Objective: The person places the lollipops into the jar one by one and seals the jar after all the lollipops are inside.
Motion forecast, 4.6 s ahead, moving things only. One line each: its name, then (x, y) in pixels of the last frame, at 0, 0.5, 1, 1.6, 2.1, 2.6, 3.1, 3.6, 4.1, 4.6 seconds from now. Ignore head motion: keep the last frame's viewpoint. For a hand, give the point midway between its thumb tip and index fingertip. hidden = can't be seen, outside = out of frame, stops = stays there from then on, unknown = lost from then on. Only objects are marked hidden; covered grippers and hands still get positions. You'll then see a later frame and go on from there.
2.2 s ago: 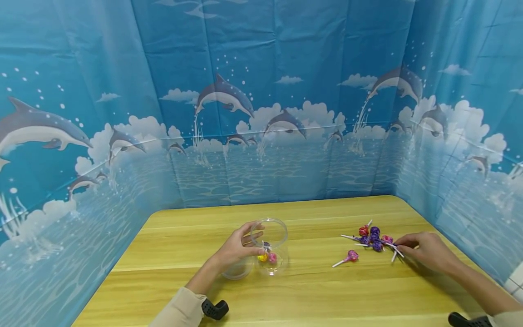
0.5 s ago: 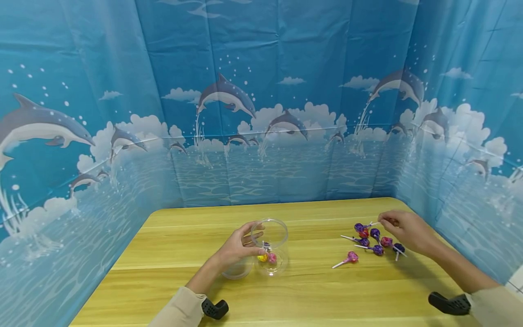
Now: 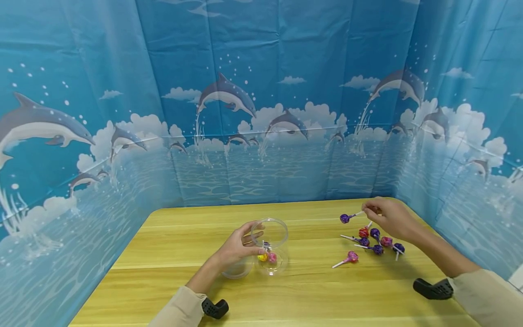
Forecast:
purple lollipop: (346, 218) (328, 211) (307, 207) (277, 214) (262, 230) (268, 238) (275, 246) stops
right hand: (371, 212) (352, 202) (329, 196) (298, 201) (281, 215) (278, 226) (278, 224) (288, 220) (307, 220) (331, 223)

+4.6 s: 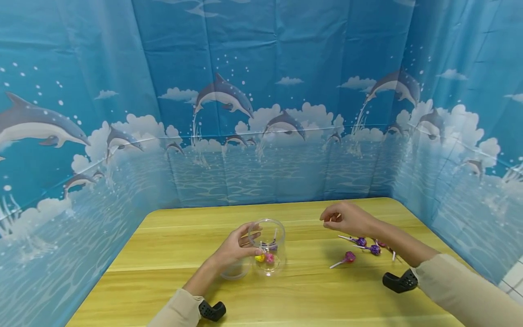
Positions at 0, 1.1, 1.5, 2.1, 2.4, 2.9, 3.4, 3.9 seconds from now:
pink lollipop: (384, 241) (384, 241) (384, 241) (384, 241) (383, 242) (384, 239) (374, 228) (357, 216)
right hand: (330, 224) (384, 232) (397, 243) (408, 255) (409, 251) (409, 241) (399, 228) (381, 215)

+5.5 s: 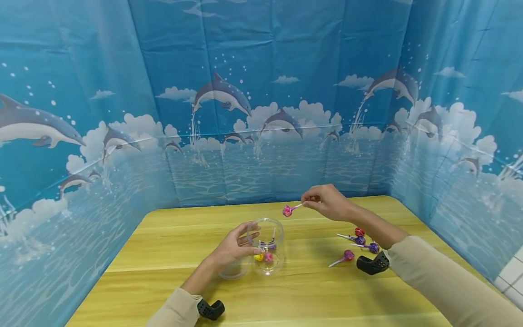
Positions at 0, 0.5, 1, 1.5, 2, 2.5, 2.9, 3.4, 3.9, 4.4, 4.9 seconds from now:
pink lollipop: (288, 211) (271, 223) (270, 241) (271, 249) (278, 254) stops
right hand: (310, 205) (290, 215) (282, 231) (282, 233) (278, 234) (286, 226) (297, 220) (315, 218) (338, 216) (366, 221) (385, 233)

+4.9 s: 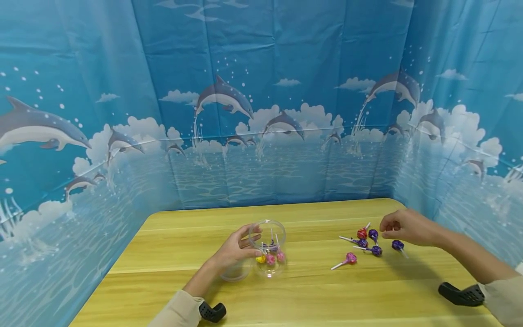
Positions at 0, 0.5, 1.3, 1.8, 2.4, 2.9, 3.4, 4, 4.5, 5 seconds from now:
purple lollipop: (398, 245) (398, 245) (388, 243) (388, 243) (386, 237) (369, 219) (333, 210) (307, 208) (277, 215) (258, 232)
right hand: (388, 235) (405, 252) (416, 255) (414, 248) (414, 240) (396, 224) (359, 213) (331, 208) (302, 211) (280, 225)

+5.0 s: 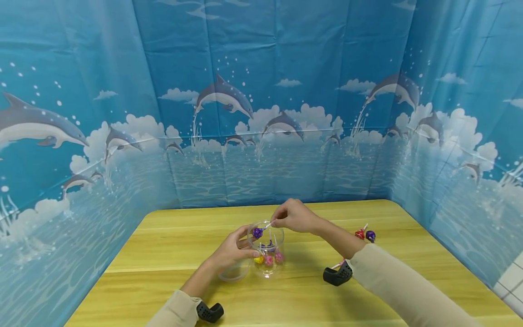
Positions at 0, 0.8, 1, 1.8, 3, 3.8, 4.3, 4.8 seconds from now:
purple lollipop: (257, 233) (263, 248) stops
purple lollipop: (374, 252) (374, 252) (374, 252) (374, 252) (374, 252) (374, 253) (374, 254) (361, 244)
right hand: (279, 225) (268, 229) (270, 228) (298, 219) (351, 231) (358, 249) (363, 240) (369, 230)

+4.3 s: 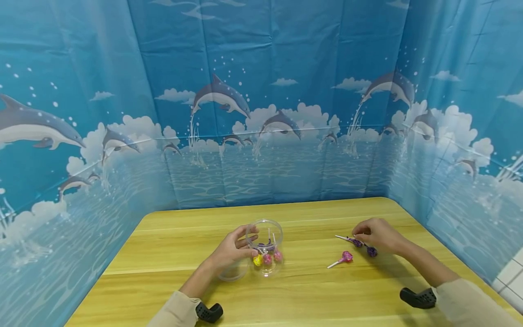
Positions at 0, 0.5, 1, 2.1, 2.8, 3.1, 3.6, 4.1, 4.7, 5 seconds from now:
purple lollipop: (372, 252) (359, 241) (345, 234) (298, 220) (268, 235) (272, 249) (269, 256) (270, 265) stops
right hand: (361, 238) (367, 227) (358, 220) (314, 204) (280, 217) (278, 230) (274, 240) (275, 237) (291, 223) (303, 222)

